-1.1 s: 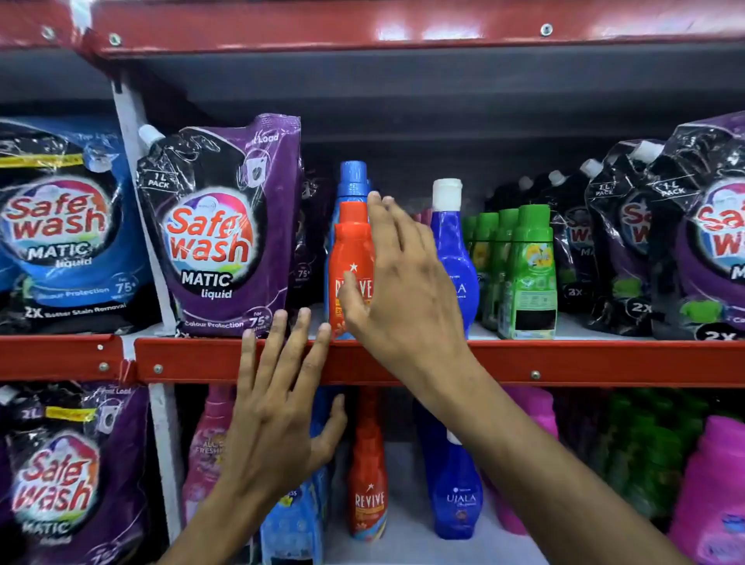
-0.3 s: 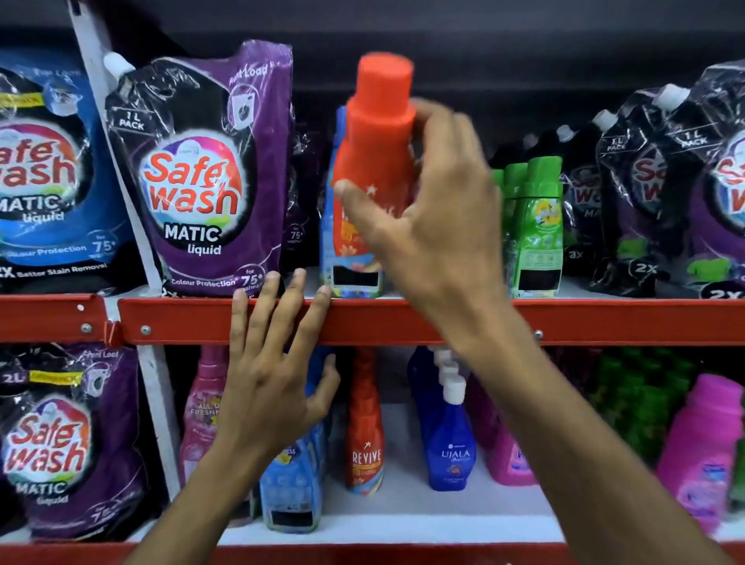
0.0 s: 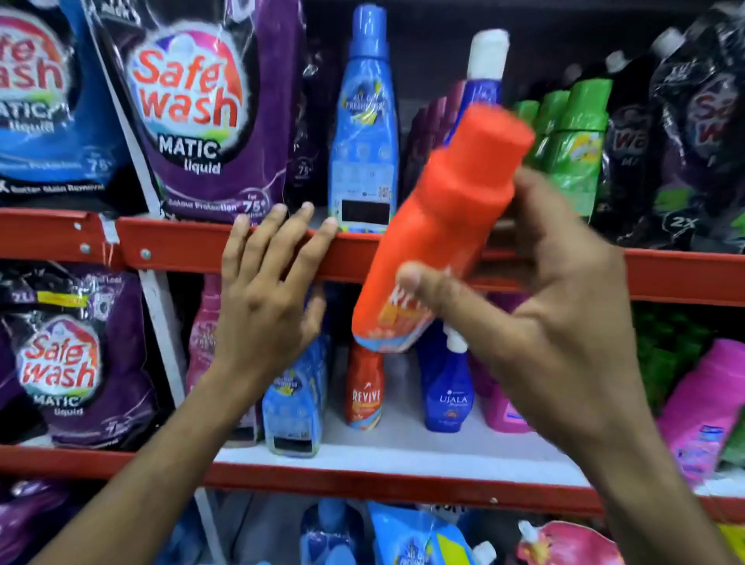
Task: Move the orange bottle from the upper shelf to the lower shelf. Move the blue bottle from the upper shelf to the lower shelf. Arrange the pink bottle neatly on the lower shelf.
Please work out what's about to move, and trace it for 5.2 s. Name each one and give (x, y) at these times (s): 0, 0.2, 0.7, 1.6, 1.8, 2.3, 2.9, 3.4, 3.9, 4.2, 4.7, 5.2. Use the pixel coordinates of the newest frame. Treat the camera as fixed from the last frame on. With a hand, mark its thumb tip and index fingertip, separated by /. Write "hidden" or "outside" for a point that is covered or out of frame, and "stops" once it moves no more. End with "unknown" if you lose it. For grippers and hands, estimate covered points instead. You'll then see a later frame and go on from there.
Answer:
orange Revive bottle: (433, 233) (392, 366) (369, 408) stops
blue Ujala bottle with white cap: (480, 99) (480, 99) (480, 99) (480, 99) (480, 99) (492, 132) (549, 320) (454, 398) (454, 405) stops
left hand: (309, 282)/(322, 214) (300, 274)/(319, 211) (312, 279)/(321, 214) (375, 285)/(358, 203) (407, 285)/(388, 197) (412, 290)/(401, 212) (416, 285)/(402, 218) (414, 281)/(397, 221) (425, 289)/(401, 219) (515, 487)/(505, 418) (524, 548)/(515, 482) (498, 542)/(497, 477)
right hand: (408, 263)/(455, 175) (371, 390)/(397, 317) (358, 416)/(374, 377) (440, 238)/(493, 154) (444, 184)/(519, 82) (436, 164)/(533, 79) (491, 360)/(570, 282) (422, 428)/(466, 372) (425, 433)/(476, 381) (515, 457)/(557, 408) (640, 452)/(735, 450) (607, 452)/(677, 439)

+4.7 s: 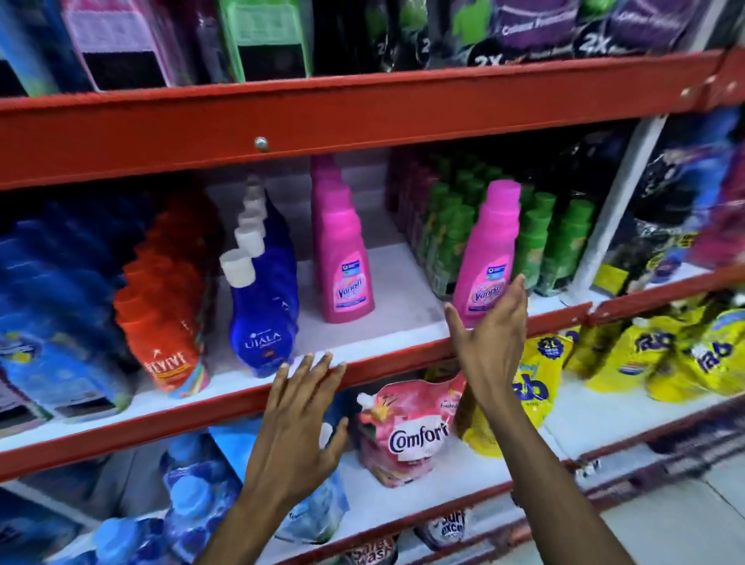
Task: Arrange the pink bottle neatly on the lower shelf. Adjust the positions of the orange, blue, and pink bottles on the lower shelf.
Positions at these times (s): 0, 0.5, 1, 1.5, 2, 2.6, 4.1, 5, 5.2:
pink Vanish bottle: (488, 254) (456, 259) (358, 275) stops
left hand: (343, 420)/(339, 366) (326, 422)/(321, 368) (320, 425)/(321, 369) (322, 422)/(321, 367) (189, 405)/(190, 388) (174, 381)/(156, 365) (235, 359)/(224, 336) (240, 354)/(234, 331) (238, 357)/(229, 334)
right hand: (448, 306)/(518, 282) (420, 315)/(476, 286) (329, 329)/(378, 301) (326, 330)/(376, 294) (263, 352)/(261, 318) (210, 376)/(187, 365) (297, 346)/(294, 317) (303, 341)/(302, 322) (311, 343)/(309, 323)

